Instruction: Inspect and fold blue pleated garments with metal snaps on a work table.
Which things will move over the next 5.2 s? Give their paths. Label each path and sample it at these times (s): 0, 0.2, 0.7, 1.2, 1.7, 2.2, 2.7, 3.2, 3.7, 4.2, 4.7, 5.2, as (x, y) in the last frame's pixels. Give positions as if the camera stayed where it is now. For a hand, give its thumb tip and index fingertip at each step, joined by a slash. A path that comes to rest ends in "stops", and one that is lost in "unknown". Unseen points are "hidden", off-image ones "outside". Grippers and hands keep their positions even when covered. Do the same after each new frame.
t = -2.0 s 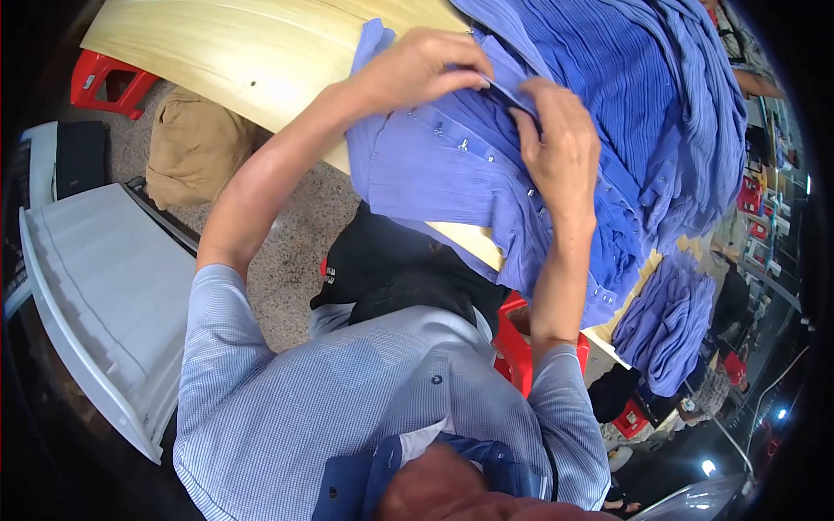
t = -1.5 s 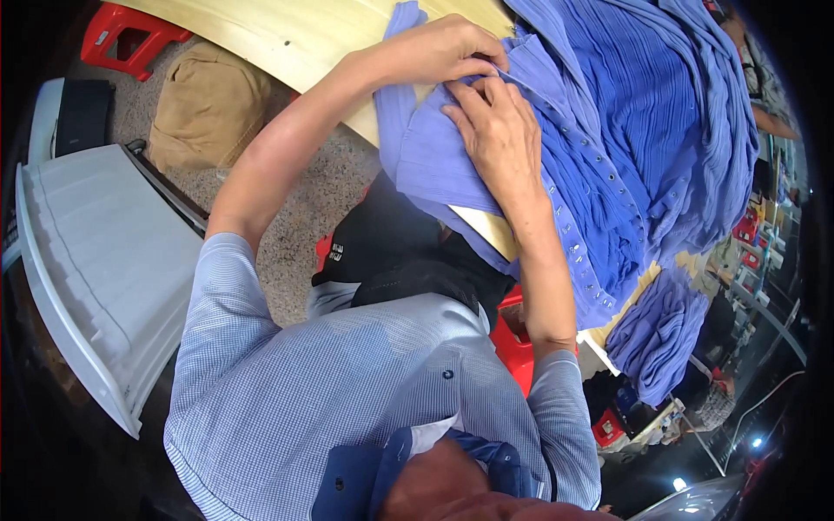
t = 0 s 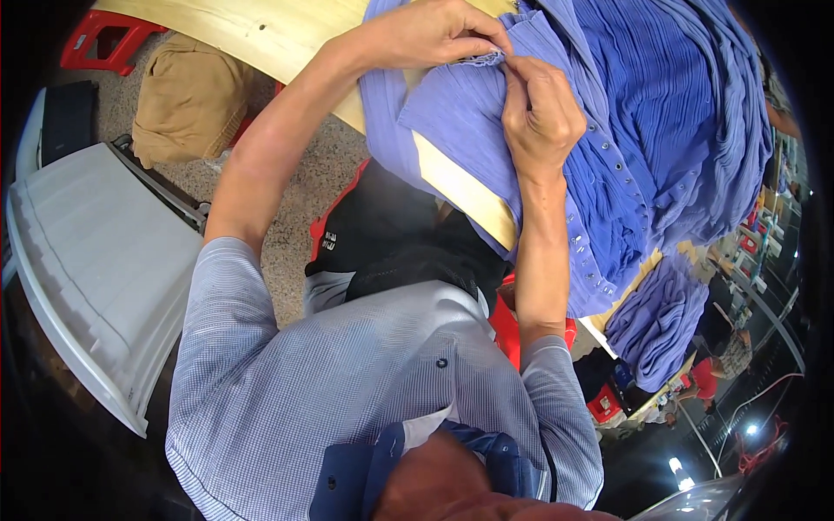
left hand: (491, 53)/(502, 54) (492, 67)/(505, 49) (439, 103)/(474, 47) (480, 82)/(507, 62) (476, 72)/(501, 64) (491, 73)/(499, 64) (496, 76)/(502, 65) (491, 82)/(500, 72) (480, 110)/(486, 88) (506, 90)/(515, 85) stops
right hand: (512, 67)/(511, 61) (520, 67)/(519, 60) (464, 132)/(481, 111) (480, 121)/(487, 109) (483, 106)/(487, 105) (493, 97)/(494, 88) (503, 89)/(509, 87) (512, 87)/(515, 86) (492, 132)/(507, 109) (508, 113)/(517, 108) (519, 111)/(528, 107) (520, 107)/(529, 106)

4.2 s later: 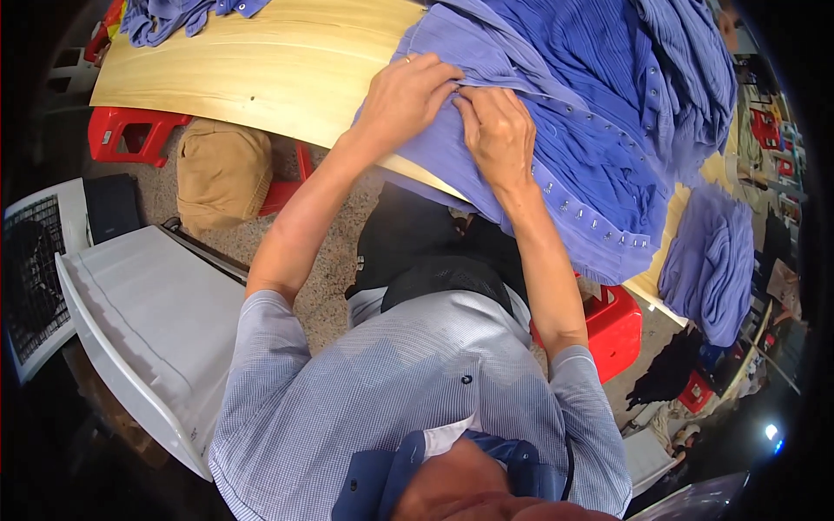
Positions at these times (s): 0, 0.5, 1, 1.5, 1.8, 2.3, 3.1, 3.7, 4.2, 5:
left hand: (450, 83)/(455, 76) (452, 86)/(459, 77) (454, 82)/(459, 74) (456, 87)/(463, 79) (456, 87)/(462, 79) (455, 89)/(463, 81) (459, 103)/(460, 89) (460, 98)/(464, 89) (442, 111)/(448, 92) (468, 103)/(479, 91)
right hand: (461, 101)/(465, 94) (469, 96)/(472, 88) (470, 92)/(475, 88) (471, 95)/(471, 91) (470, 96)/(472, 94) (473, 96)/(473, 93) (471, 98)/(474, 98) (478, 102)/(474, 98) (483, 149)/(486, 128) (480, 117)/(486, 109)

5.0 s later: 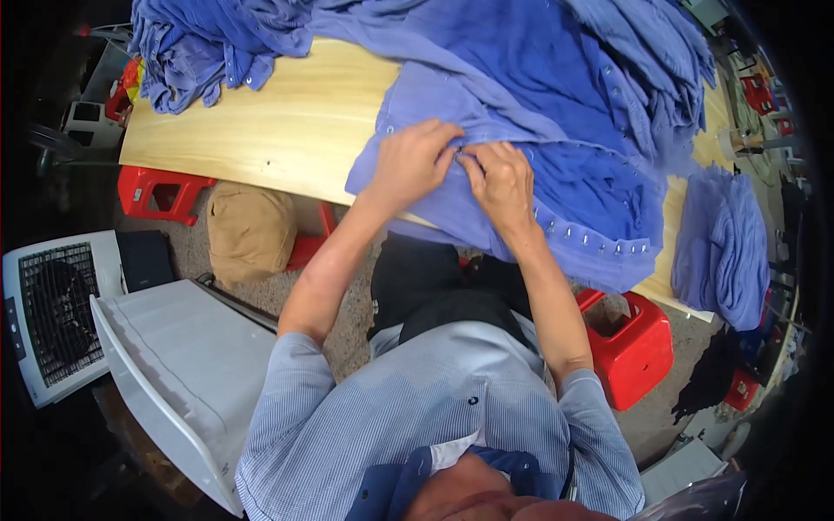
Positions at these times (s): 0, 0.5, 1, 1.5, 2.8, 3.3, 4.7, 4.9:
left hand: (452, 150)/(459, 137) (455, 152)/(459, 146) (454, 154)/(457, 148) (453, 155)/(457, 150) (466, 169)/(473, 159) (468, 170)/(477, 160) (478, 180)/(482, 165) (476, 193)/(478, 173)
right hand: (464, 161)/(469, 153) (467, 161)/(469, 157) (468, 162)/(470, 158) (469, 162)/(471, 158) (485, 191)/(491, 184) (484, 190)/(479, 178) (498, 186)/(493, 173) (497, 204)/(501, 190)

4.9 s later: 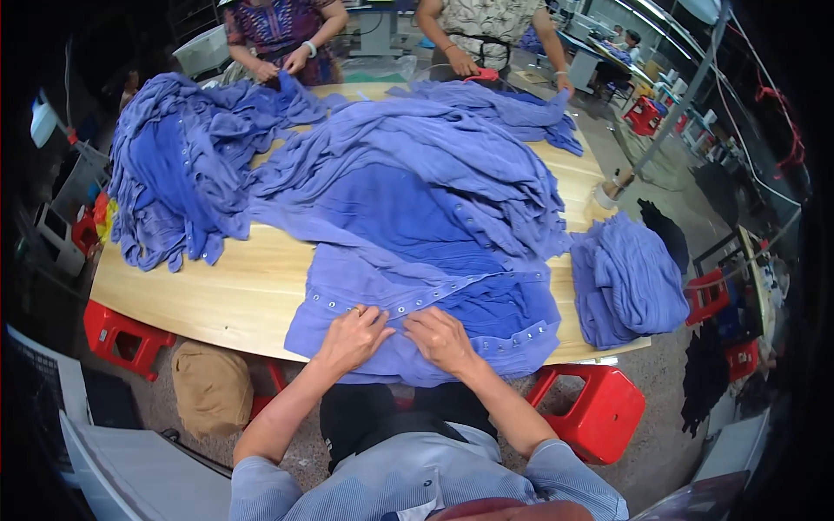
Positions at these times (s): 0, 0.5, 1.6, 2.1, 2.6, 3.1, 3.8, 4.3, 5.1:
left hand: (389, 332)/(387, 316) (395, 316)/(394, 309) (400, 315)/(400, 308) (396, 312)/(395, 306) (402, 310)/(401, 306) (403, 324)/(405, 316) (407, 330)/(405, 322) (411, 320)/(409, 307) (419, 320)/(414, 307)
right hand: (408, 337)/(407, 324) (407, 329)/(407, 317) (408, 329)/(406, 323) (406, 319)/(409, 314) (411, 311)/(412, 309) (428, 323)/(424, 316) (433, 338)/(430, 330) (431, 328)/(428, 319) (429, 332)/(430, 329)

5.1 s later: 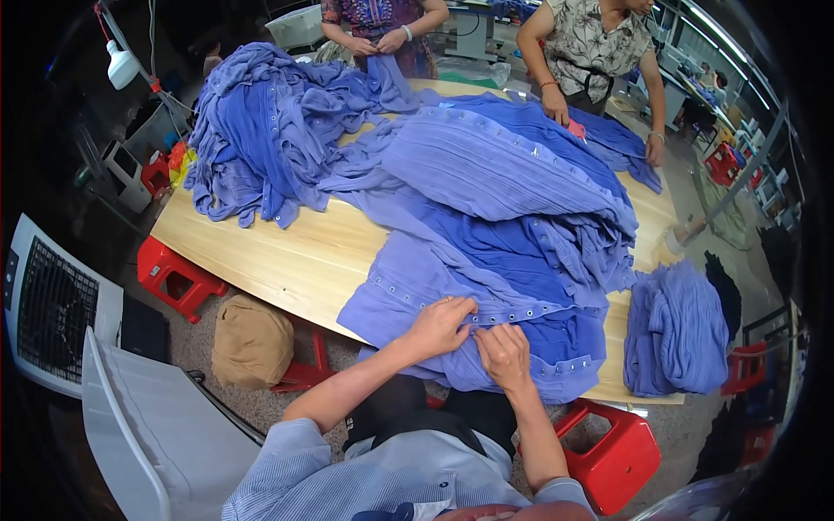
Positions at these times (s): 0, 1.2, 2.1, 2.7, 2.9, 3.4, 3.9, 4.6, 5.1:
left hand: (472, 325)/(471, 311) (461, 320)/(462, 310) (466, 320)/(464, 313) (463, 323)/(470, 318) (456, 325)/(462, 319) (455, 311)/(456, 310) (452, 311)/(453, 309) (459, 324)/(467, 321) (474, 341)/(476, 331)
right hand: (479, 338)/(480, 335) (473, 333)/(478, 324) (489, 325)/(487, 316) (478, 340)/(480, 333) (466, 344)/(466, 330) (462, 322)/(469, 322) (458, 323)/(464, 320) (471, 334)/(474, 334) (497, 353)/(493, 341)

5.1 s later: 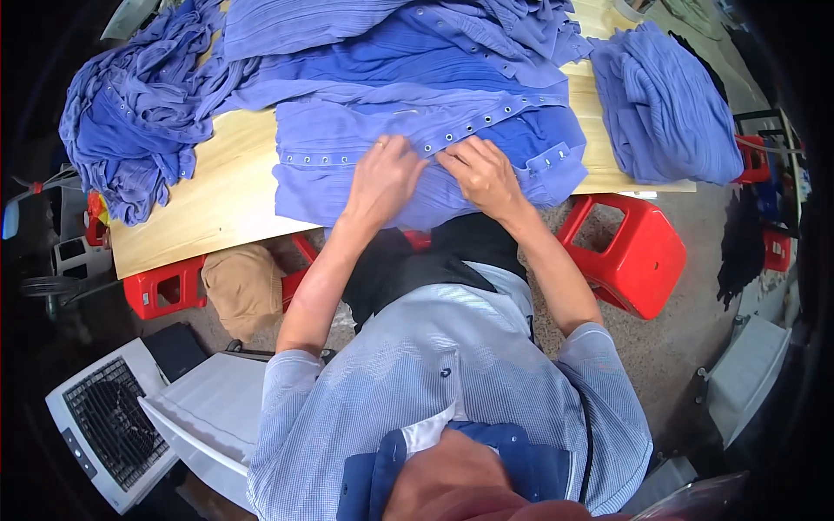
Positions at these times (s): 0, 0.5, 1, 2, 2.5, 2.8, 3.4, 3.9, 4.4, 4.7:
left hand: (422, 164)/(418, 152) (424, 146)/(425, 138) (428, 148)/(430, 140) (427, 168)/(438, 146) (446, 159)/(437, 153) (424, 153)/(425, 147) (429, 143)/(432, 138) (425, 151)/(433, 139) (468, 161)/(462, 152) (472, 153)/(467, 140)
right hand: (455, 166)/(443, 155) (448, 152)/(446, 148) (443, 151)/(445, 147) (473, 161)/(461, 149) (470, 165)/(467, 159) (437, 164)/(444, 162) (438, 150)/(451, 148) (445, 155)/(451, 154) (489, 168)/(489, 158) (490, 162)/(492, 156)

